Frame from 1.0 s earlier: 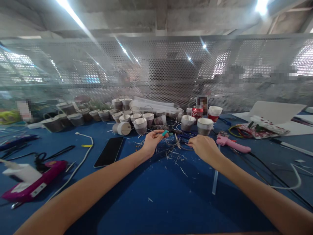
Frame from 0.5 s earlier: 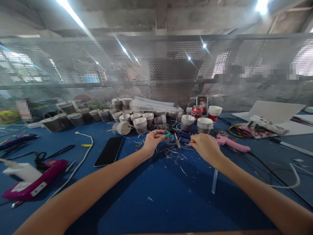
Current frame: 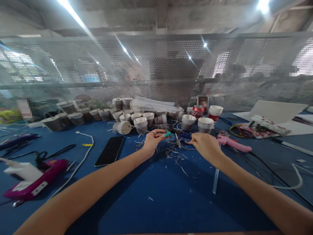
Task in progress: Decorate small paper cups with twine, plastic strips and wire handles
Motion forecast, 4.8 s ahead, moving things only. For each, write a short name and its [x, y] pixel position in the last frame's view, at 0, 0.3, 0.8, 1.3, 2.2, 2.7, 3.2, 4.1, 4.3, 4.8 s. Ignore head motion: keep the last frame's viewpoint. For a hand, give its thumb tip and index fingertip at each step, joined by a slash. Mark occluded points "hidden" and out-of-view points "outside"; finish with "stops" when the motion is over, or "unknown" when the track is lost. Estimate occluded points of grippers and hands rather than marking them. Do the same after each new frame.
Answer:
right hand: [191, 141]/[195, 144] [191, 141]/[194, 145] [192, 143]/[194, 146] [189, 144]/[190, 146] [190, 143]/[189, 146] [187, 144]/[189, 146] [188, 144]/[190, 147] [187, 143]/[188, 145] [188, 143]/[188, 145] [187, 142]/[191, 146]

